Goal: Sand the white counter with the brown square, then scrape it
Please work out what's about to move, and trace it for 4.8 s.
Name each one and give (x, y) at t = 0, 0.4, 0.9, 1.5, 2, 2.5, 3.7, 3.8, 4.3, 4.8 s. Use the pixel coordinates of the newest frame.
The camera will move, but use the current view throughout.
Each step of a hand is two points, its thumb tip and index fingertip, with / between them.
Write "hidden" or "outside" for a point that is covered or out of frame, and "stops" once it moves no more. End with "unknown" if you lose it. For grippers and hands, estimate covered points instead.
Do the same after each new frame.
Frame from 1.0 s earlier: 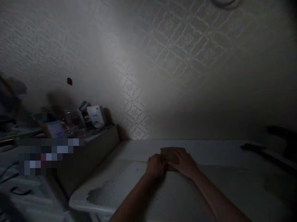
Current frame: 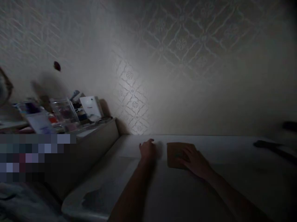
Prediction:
small metal nail: (154, 141) (150, 144) (146, 146) stops
small metal nail: hidden hidden hidden (176, 154) (165, 145) hidden (141, 147) stops
small metal nail: hidden hidden hidden hidden hidden hidden (174, 152) (166, 146) hidden hidden
left hand: (153, 145)/(154, 142) (146, 146)/(146, 146) (168, 151)/(168, 148) (173, 155)/(174, 155) (163, 145)/(163, 145) (143, 147)/(142, 147) (171, 152)/(172, 151) (167, 148)/(168, 148) (143, 146)/(143, 145) (144, 146)/(144, 146)

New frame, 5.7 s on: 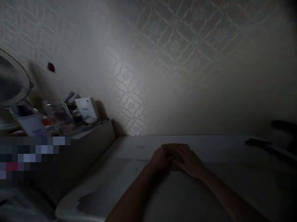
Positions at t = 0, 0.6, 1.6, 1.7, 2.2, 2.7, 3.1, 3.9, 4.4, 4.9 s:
small metal nail: hidden (172, 155) hidden hidden (140, 146) hidden hidden hidden hidden hidden
left hand: (173, 159)/(176, 156) (171, 154)/(171, 154) (144, 146)/(144, 144) (149, 146)/(150, 143) (174, 157)/(177, 155) (167, 151)/(169, 150) (142, 147)/(143, 147) (172, 156)/(174, 152) (172, 154)/(173, 155) (142, 147)/(143, 148)

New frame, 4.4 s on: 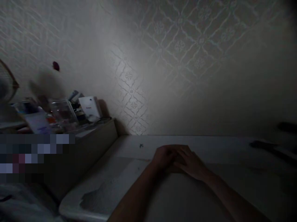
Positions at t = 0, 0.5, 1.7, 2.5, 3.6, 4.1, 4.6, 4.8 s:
brown cardboard square: (176, 158) (176, 158) (176, 158) (176, 158) (163, 167) (117, 173) (100, 176) (102, 170)
dark hammer: (280, 155) (280, 155) (280, 155) (280, 155) (280, 155) (249, 152) (204, 148) (165, 145)
left hand: (174, 154)/(175, 155) (143, 146)/(144, 147) unknown

